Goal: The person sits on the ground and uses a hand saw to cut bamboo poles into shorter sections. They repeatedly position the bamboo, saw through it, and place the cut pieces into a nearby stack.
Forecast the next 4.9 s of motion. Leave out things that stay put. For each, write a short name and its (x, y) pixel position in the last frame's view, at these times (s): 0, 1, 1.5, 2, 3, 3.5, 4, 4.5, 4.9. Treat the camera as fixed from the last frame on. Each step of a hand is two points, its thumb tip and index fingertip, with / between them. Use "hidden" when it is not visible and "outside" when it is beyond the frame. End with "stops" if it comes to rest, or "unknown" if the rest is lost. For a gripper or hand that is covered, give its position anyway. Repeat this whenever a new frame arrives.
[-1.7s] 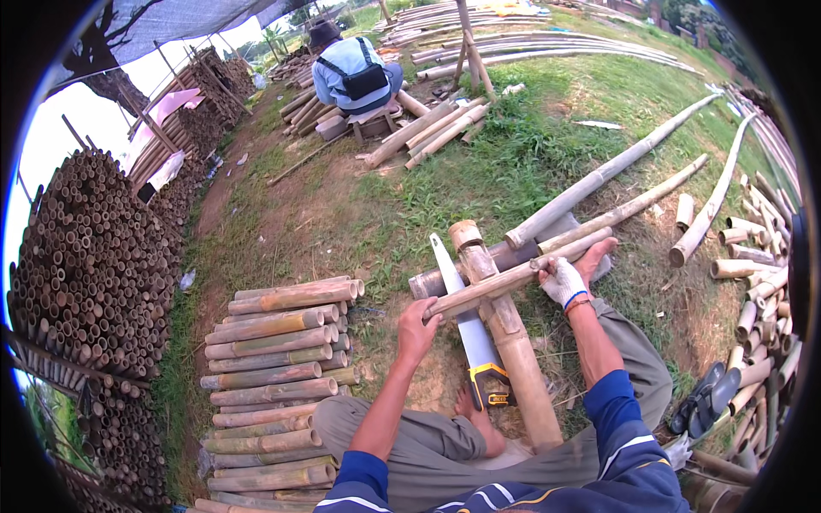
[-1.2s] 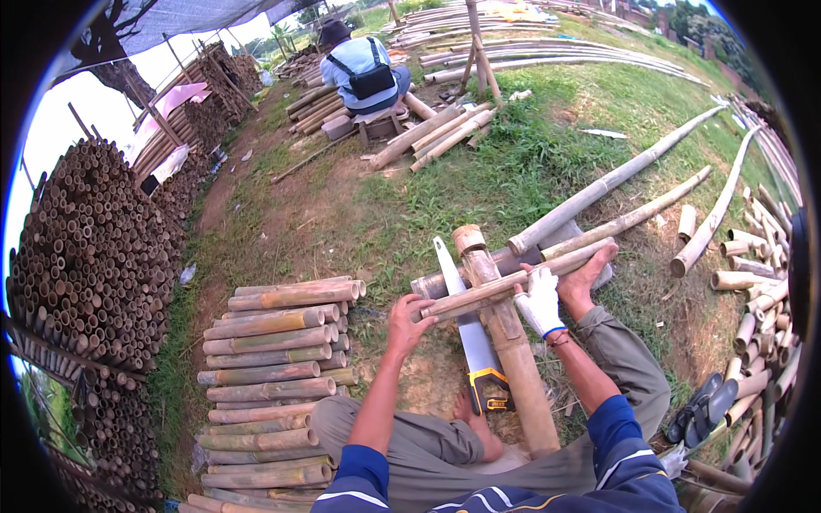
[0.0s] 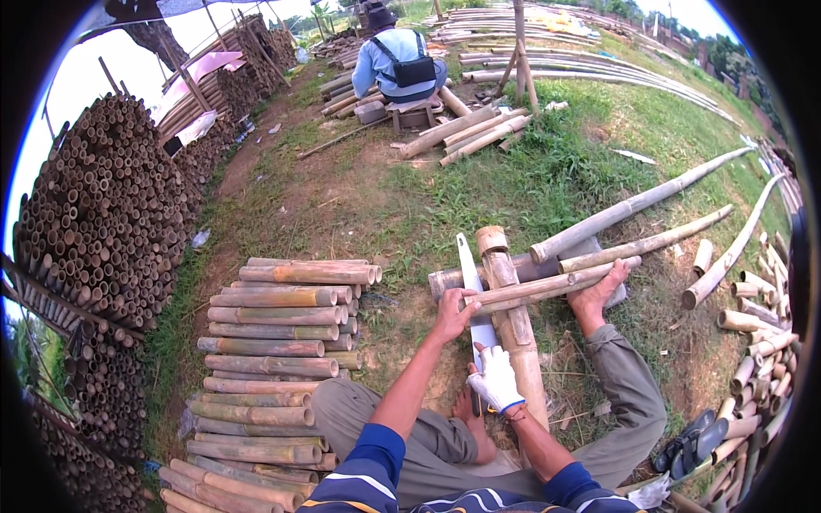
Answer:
hand saw with yellow and black handle: (482, 333) (495, 363) (531, 427) (556, 368) (487, 334) (483, 344) (478, 314) (483, 324) (481, 313)
thin bamboo measuring stick: (549, 282) (555, 282) (562, 281) (544, 281) (546, 281) (547, 281) (549, 280) (548, 270) (549, 260)
left hand: (478, 305)/(473, 293) (484, 298)/(479, 291) (488, 297)/(488, 288) (449, 285)/(453, 291) (455, 283)/(455, 292) (455, 288)/(454, 297) (456, 290)/(454, 301) (456, 281)/(459, 295) (457, 286)/(459, 295)
right hand: (472, 368)/(478, 344) (489, 442)/(511, 430) (570, 497)/(582, 476) (593, 465)/(604, 433) (481, 395)/(496, 377) (481, 406)/(491, 386) (471, 365)/(486, 334) (481, 379)/(497, 352) (485, 371)/(500, 344)

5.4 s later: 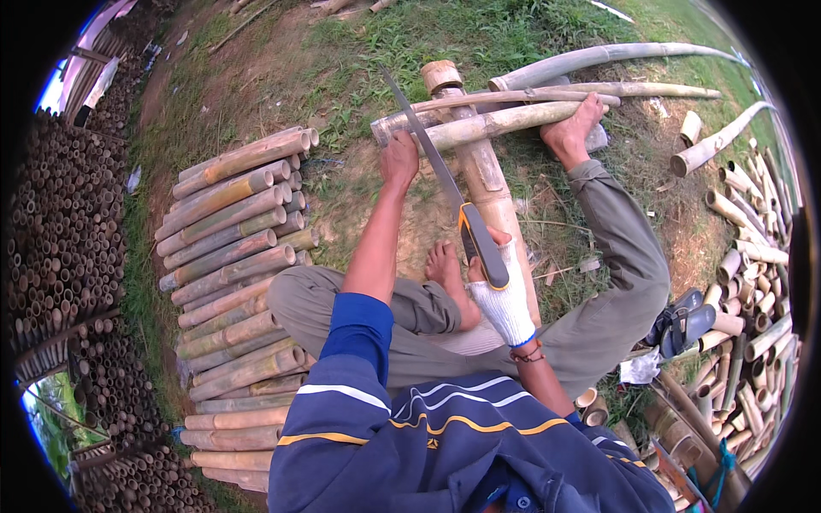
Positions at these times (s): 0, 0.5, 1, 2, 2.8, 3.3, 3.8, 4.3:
hand saw with yellow and black handle: (450, 190) (437, 156) (471, 233) (430, 151) (475, 244) (471, 233) (458, 172) (452, 126)
left hand: (401, 130)/(407, 140) (412, 166)/(401, 145) (405, 162)/(403, 151) (408, 158)/(402, 147) (409, 165)/(402, 154) (412, 167)/(405, 155) (426, 162)/(418, 148) (441, 150)/(434, 136)
right hand: (470, 261)/(483, 230) (452, 235)/(466, 191) (495, 321)/(509, 284) (447, 221)/(459, 184) (492, 323)/(507, 283) (494, 319)/(507, 282) (491, 256)/(497, 233) (483, 179)/(487, 154)

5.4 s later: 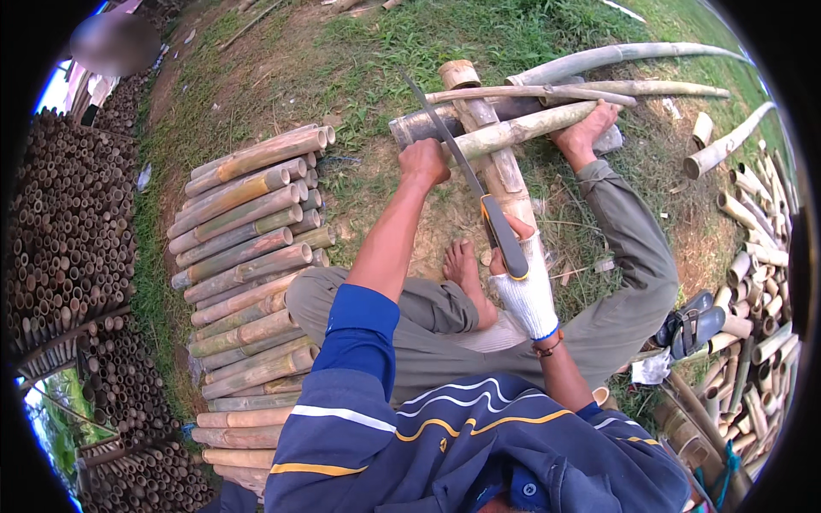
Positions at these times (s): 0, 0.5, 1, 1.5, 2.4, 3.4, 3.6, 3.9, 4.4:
hand saw with yellow and black handle: (472, 182) (502, 243) (494, 222) (469, 164) (491, 200) (510, 274) (480, 175) (457, 139) (448, 129)
right hand: (497, 251)/(507, 212) (518, 316)/(532, 279) (512, 299)/(525, 262) (487, 230)/(497, 195) (506, 271)/(517, 232) (524, 343)/(538, 307) (489, 253)/(502, 212) (472, 210)/(481, 174) (482, 193)/(491, 159)

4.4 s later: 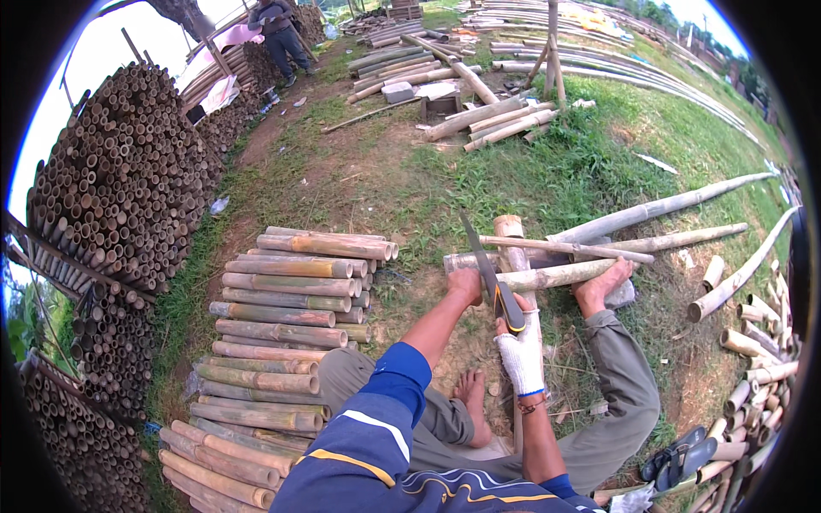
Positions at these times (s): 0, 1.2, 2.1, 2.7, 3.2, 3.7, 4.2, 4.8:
hand saw with yellow and black handle: (488, 273) (508, 281) (511, 381) (508, 373) (493, 301) (498, 289) (505, 323) (500, 318)
right hand: (503, 329)/(515, 302) (500, 334)/(515, 309) (497, 441)/(518, 408) (496, 437)/(516, 405) (489, 366)/(504, 340) (495, 347)/(510, 324) (508, 380)/(520, 352) (509, 374)/(519, 351)

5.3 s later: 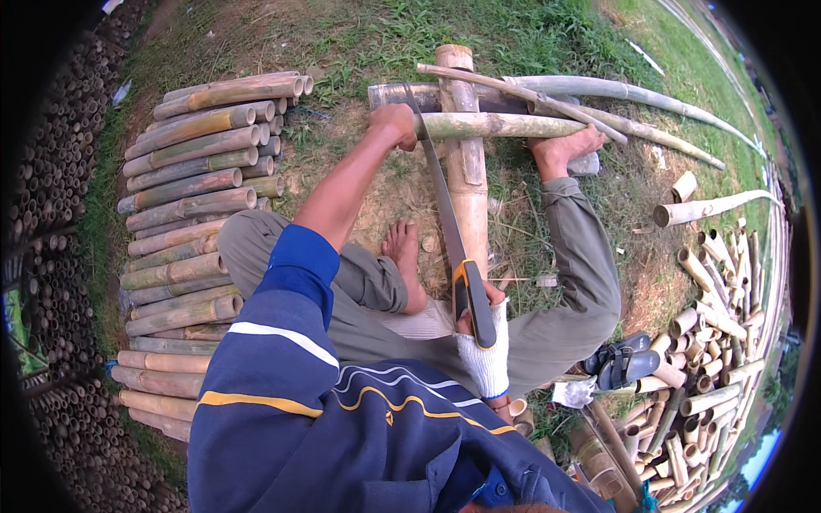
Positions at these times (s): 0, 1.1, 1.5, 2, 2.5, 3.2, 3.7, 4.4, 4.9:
hand saw with yellow and black handle: (452, 233) (467, 223) (428, 125) (436, 174) (453, 250) (440, 190) (451, 247) (435, 187) (432, 191)
thick greenish bamboo section: (494, 126) (515, 131) (494, 124) (491, 124) (489, 126) (492, 126) (488, 123) (494, 121) (488, 115)
left hand: (402, 147)/(398, 134) (409, 146)/(403, 133) (411, 145)/(404, 128) (407, 142)/(399, 125) (405, 147)/(397, 128) (407, 149)/(401, 130) (405, 151)/(398, 132) (406, 141)/(398, 121) (403, 137)/(394, 113)
right hand: (464, 305)/(476, 272) (470, 299)/(480, 270) (437, 196)/(452, 166) (439, 238)/(456, 206) (459, 322)/(474, 286) (447, 261)/(464, 227) (452, 320)/(468, 282) (434, 255)/(452, 219) (428, 263)/(450, 229)

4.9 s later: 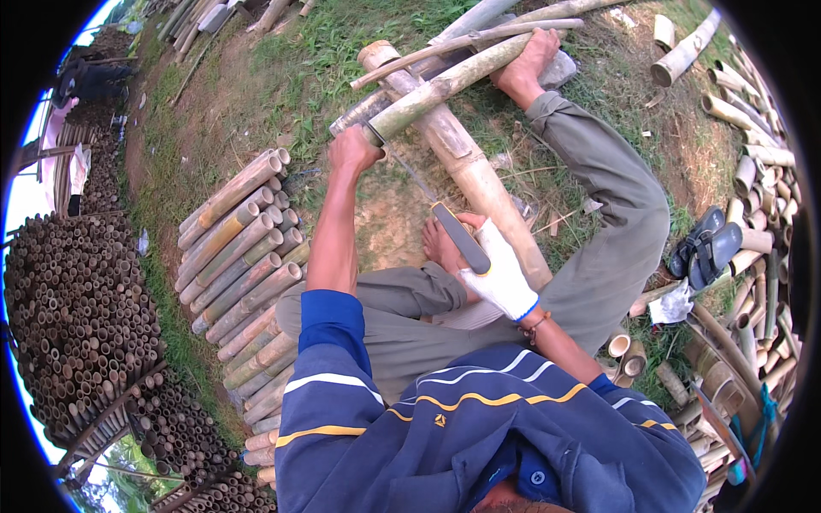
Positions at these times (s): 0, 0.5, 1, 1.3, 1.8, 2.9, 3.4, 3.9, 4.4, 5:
hand saw with yellow and black handle: (423, 190) (415, 185) (405, 190) (411, 189) (409, 192) (418, 176) (420, 180) (419, 173) (457, 178) (704, 183)
thick greenish bamboo section: (443, 86) (454, 76) (454, 76) (454, 76) (473, 69) (254, 270) (241, 356) (235, 329) hidden hidden
thin bamboo measuring stick: (464, 41) (464, 41) (464, 41) (464, 41) (464, 41) (464, 41) (464, 41) (464, 41) (464, 41) (479, 53)
short bamboo ring: (366, 139) (342, 155) (580, 26) hidden hidden hidden hidden hidden hidden hidden
left hand: (384, 151)/(365, 136) (352, 164)/(332, 153) (311, 186)/(313, 203) (571, 52)/outside (423, 126)/(401, 100) (309, 340)/(307, 324) (266, 336)/(269, 334) (296, 245)/(280, 241) (363, 169)/(356, 157) (473, 62)/(477, 30)
right hand: (456, 255)/(459, 214) (438, 264)/(432, 232) (439, 261)/(427, 227) (438, 258)/(425, 225) (435, 265)/(423, 230) (450, 255)/(440, 222) (454, 253)/(442, 218) (458, 257)/(448, 222) (523, 227)/(522, 178) (678, 225)/(696, 199)

